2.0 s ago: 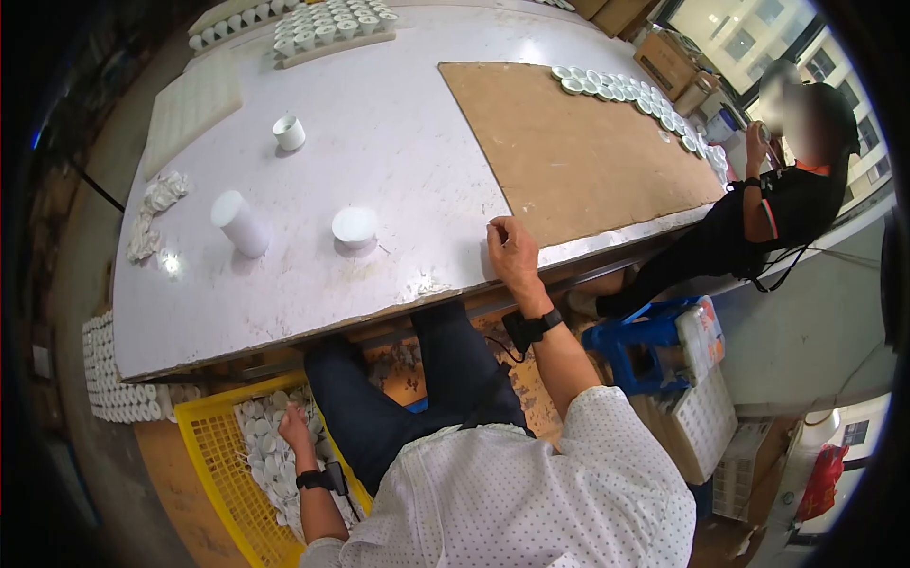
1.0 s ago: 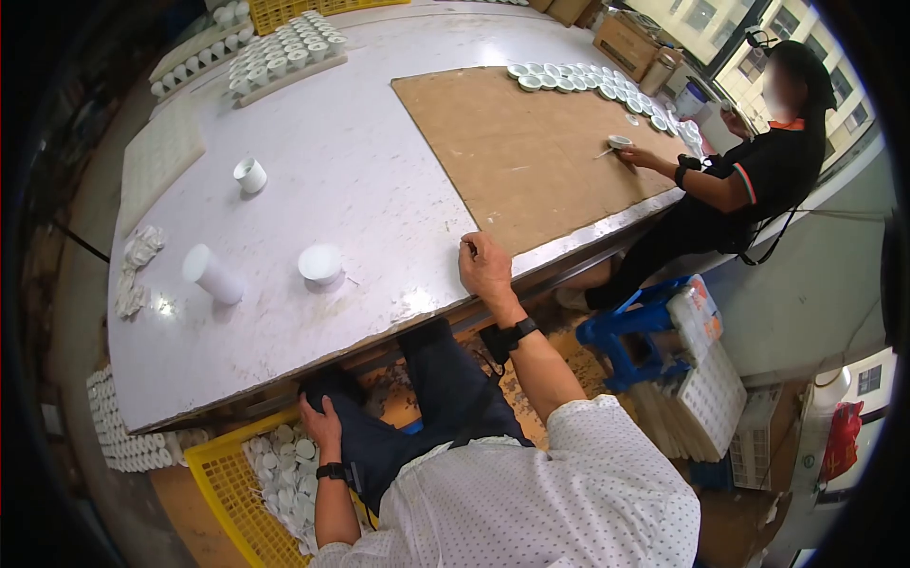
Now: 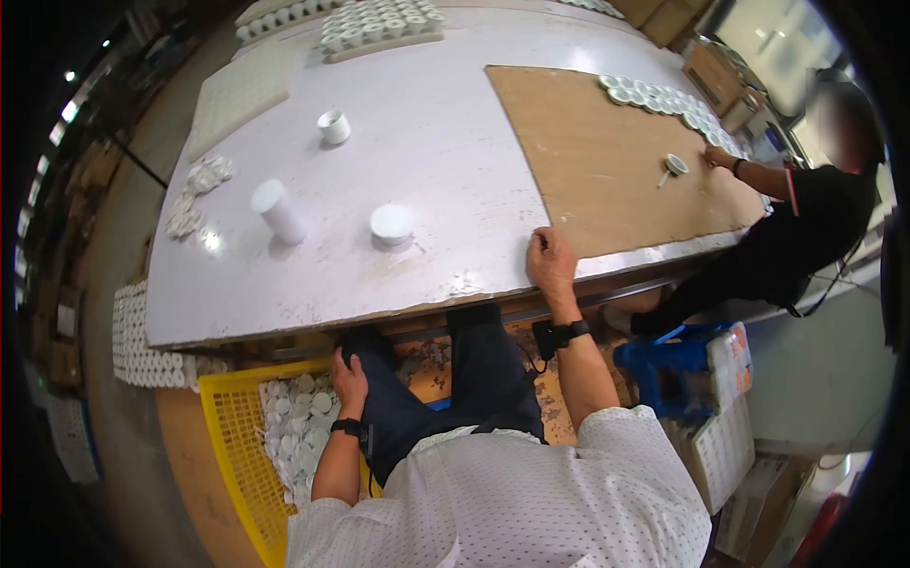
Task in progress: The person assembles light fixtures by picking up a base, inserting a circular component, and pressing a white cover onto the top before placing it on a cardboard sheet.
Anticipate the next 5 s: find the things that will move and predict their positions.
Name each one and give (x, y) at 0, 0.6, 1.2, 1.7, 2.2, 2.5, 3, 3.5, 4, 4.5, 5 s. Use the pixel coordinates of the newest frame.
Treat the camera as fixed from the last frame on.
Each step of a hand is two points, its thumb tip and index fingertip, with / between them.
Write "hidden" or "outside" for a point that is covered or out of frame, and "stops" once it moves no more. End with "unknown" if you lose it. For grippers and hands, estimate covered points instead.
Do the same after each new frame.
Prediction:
round white light fixture with wire: (675, 165) (675, 165) (675, 165) (677, 150) (635, 180) (545, 252) (434, 316) (392, 355) (398, 372) (399, 378) (374, 386)
right hand: (538, 237)/(540, 234) (538, 238)/(539, 236) (590, 210)/(592, 207) (656, 187)/(663, 194) (629, 247)/(630, 254) (561, 324)/(556, 315) (491, 366)/(485, 361) (487, 340)/(484, 320) (454, 327)/(453, 308) (459, 330)/(460, 313) (466, 284)/(467, 277)

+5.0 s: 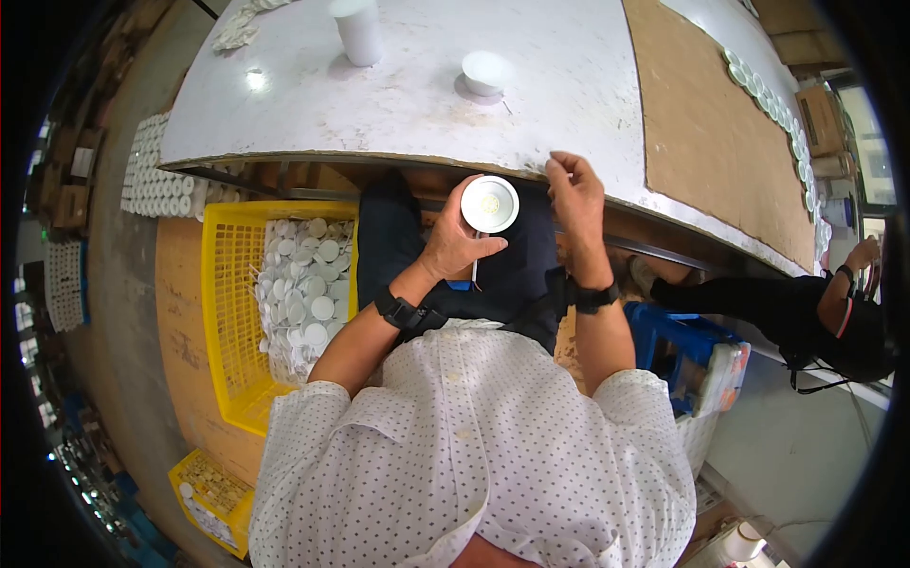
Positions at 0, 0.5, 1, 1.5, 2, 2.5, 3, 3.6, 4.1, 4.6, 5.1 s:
round white light fixture with wire: (489, 204) (433, 196) (422, 196) (430, 193) (445, 196) (444, 199) (447, 205) (315, 253) hidden hidden hidden
white round cover disc: (486, 68) (482, 67) (506, 79) (498, 154) (456, 195) (455, 195) (455, 200) (311, 257) hidden hidden hidden
round white light fixture with wire: hidden hidden (754, 149) (754, 149) (754, 149) (754, 149) (754, 149) (754, 149) (748, 149) (616, 158) (500, 192)
left hand: (503, 242)/(484, 177) (467, 231)/(441, 173) (462, 228)/(437, 171) (462, 218)/(443, 169) (464, 206)/(454, 174) (459, 202)/(452, 175) (455, 207)/(449, 180) (312, 264)/(297, 251) (285, 306)/(281, 300) (473, 226)/(471, 194) (510, 218)/(488, 165)
right hand: (549, 163)/(550, 158) (504, 67)/(515, 83) (522, 79)/(519, 91) (516, 168)/(513, 157) (494, 219)/(475, 198) (486, 225)/(467, 200) (479, 231)/(465, 209) (726, 158)/(734, 163) (730, 173)/(730, 180) (608, 239)/(604, 230) (512, 271)/(508, 265)

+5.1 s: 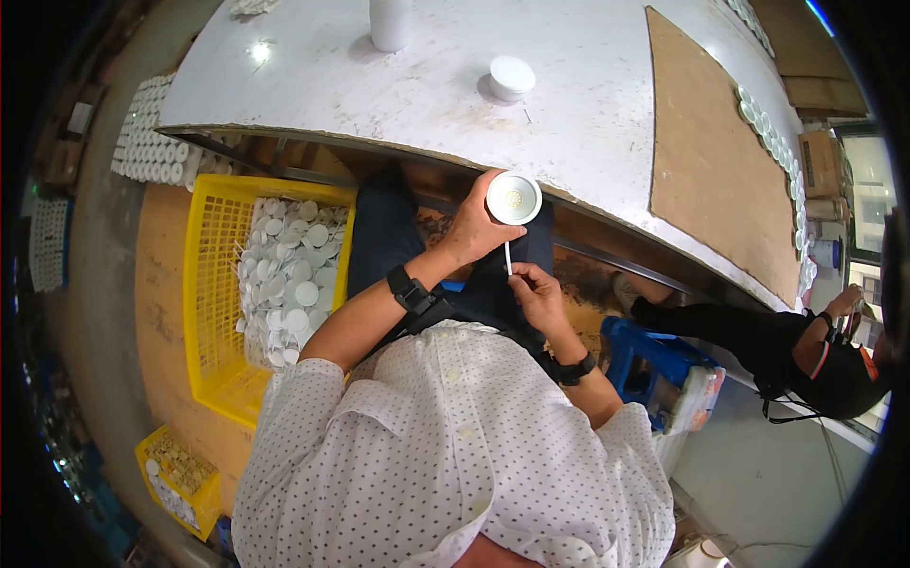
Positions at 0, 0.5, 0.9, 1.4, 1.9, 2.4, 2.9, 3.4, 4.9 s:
round white light fixture with wire: (513, 199) (476, 196) (442, 204) (451, 205) (461, 186) (475, 197) (470, 199) (451, 201) hidden
white round cover disc: hidden (512, 72) (511, 72) (537, 83) (532, 159) (475, 195) (470, 197) (447, 200) hidden
round white light fixture with wire: hidden hidden hidden (742, 150) (742, 150) (742, 150) (742, 150) (742, 150) (606, 167)
left hand: (519, 226)/(504, 171) (491, 223)/(470, 171) (461, 226)/(439, 182) (467, 229)/(449, 182) (470, 213)/(455, 162) (486, 211)/(471, 172) (477, 206)/(465, 172) (439, 192)/(439, 176) (477, 228)/(477, 192)
right hand: (511, 278)/(507, 272) (544, 152)/(547, 160) (522, 71)/(535, 84) (549, 84)/(550, 94) (541, 155)/(541, 156) (487, 191)/(498, 192) (478, 192)/(494, 195) (532, 176)/(536, 182) (590, 251)/(587, 248)

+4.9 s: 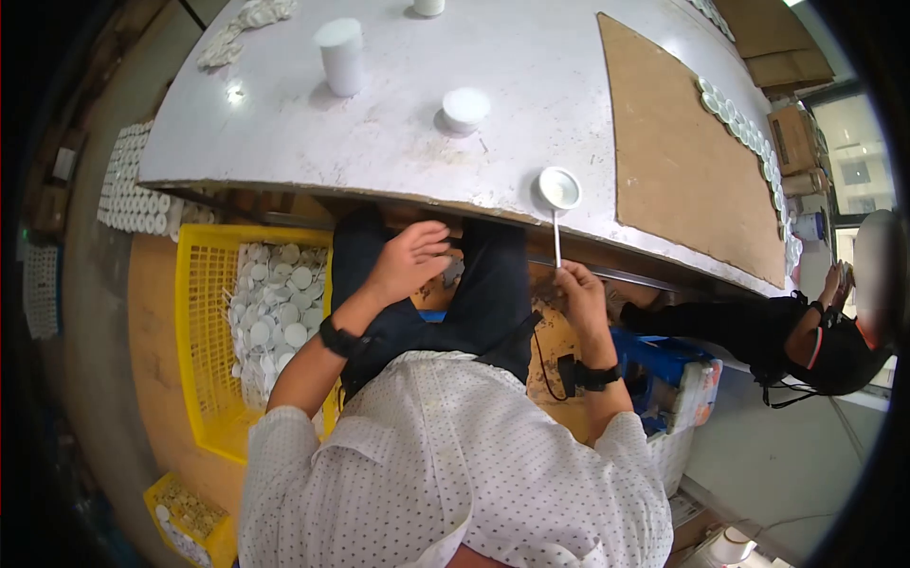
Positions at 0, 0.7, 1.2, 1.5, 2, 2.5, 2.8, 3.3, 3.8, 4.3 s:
round white light fixture with wire: (559, 187) (438, 234) (404, 247) (408, 245) (415, 242) (432, 244) (437, 246) (430, 249) (438, 246) (284, 290)
white round cover disc: hidden (462, 104) (462, 104) (465, 106) (500, 158) (463, 235) (444, 235) (436, 238) (438, 240) (280, 291)
left hand: (443, 261)/(440, 227) (466, 253)/(435, 202) (441, 261)/(411, 213) unknown
right hand: (559, 270)/(556, 266) (469, 303)/(470, 295) (483, 110)/(494, 127) (489, 104)/(494, 119) (510, 167)/(513, 166) (483, 225)/(477, 223) (463, 229)/(465, 226) (451, 231)/(461, 232) (454, 234)/(462, 237) (707, 203)/(711, 208)

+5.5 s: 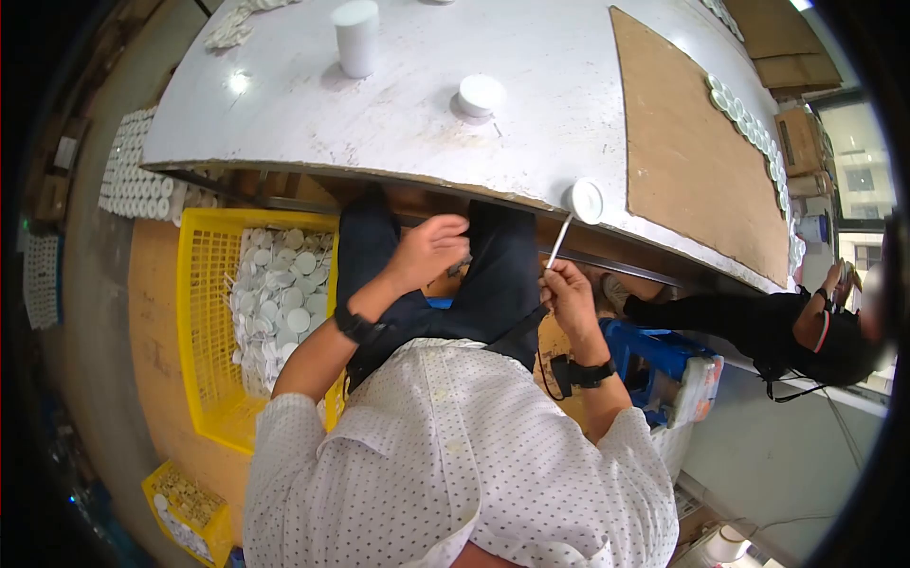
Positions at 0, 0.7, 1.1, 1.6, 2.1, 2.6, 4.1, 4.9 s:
round white light fixture with wire: (584, 200) (460, 216) (427, 222) (403, 228) (427, 222) (443, 228) (334, 238) hidden
white round cover disc: hidden (480, 90) (480, 90) (497, 98) (511, 142) (471, 216) (326, 243) hidden
round white light fixture with wire: hidden hidden hidden hidden hidden (747, 197) (747, 197) (674, 123)
left hand: (461, 251)/(460, 221) (484, 239)/(457, 190) (460, 240)/(433, 195) (446, 243)/(420, 201) (452, 236)/(430, 193) (460, 238)/(449, 194) (319, 237)/(318, 231) (258, 328)/(247, 319)
right hand: (548, 271)/(545, 267) (478, 293)/(476, 285) (507, 114)/(514, 127) (508, 96)/(509, 112) (520, 147)/(517, 153) (494, 231)/(484, 214) (642, 137)/(647, 130) (647, 187)/(649, 183)

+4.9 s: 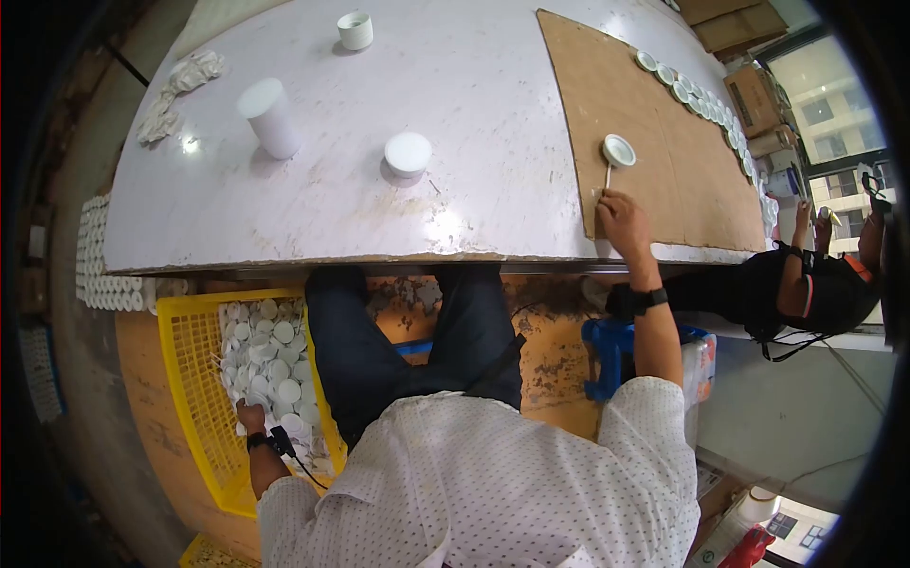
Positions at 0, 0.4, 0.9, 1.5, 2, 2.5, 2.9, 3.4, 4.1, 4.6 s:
round white light fixture with wire: (619, 151) (609, 172) (549, 272) (410, 349) (325, 390) (314, 397) (344, 401) (378, 409) (380, 405) (383, 402)
white round cover disc: hidden hidden hidden (405, 152) (402, 152) (430, 154) (439, 202) (429, 278) (399, 294) (402, 299)
left hand: (254, 405)/(241, 398) (266, 390)/(256, 382) (389, 327)/(388, 308) (458, 308)/(424, 264) (408, 316)/(372, 282) (404, 323)/(368, 288) (409, 311)/(374, 274) (419, 317)/(388, 268) (408, 304)/(389, 270) (406, 307)/(391, 272)
right hand: (601, 205)/(604, 199) (602, 212)/(610, 213) (538, 293)/(534, 301) (445, 353)/(444, 351) (423, 155)/(438, 166) (444, 151)/(444, 164) (453, 205)/(449, 208) (442, 265)/(435, 267) (411, 287)/(416, 280) (411, 292)/(426, 289)

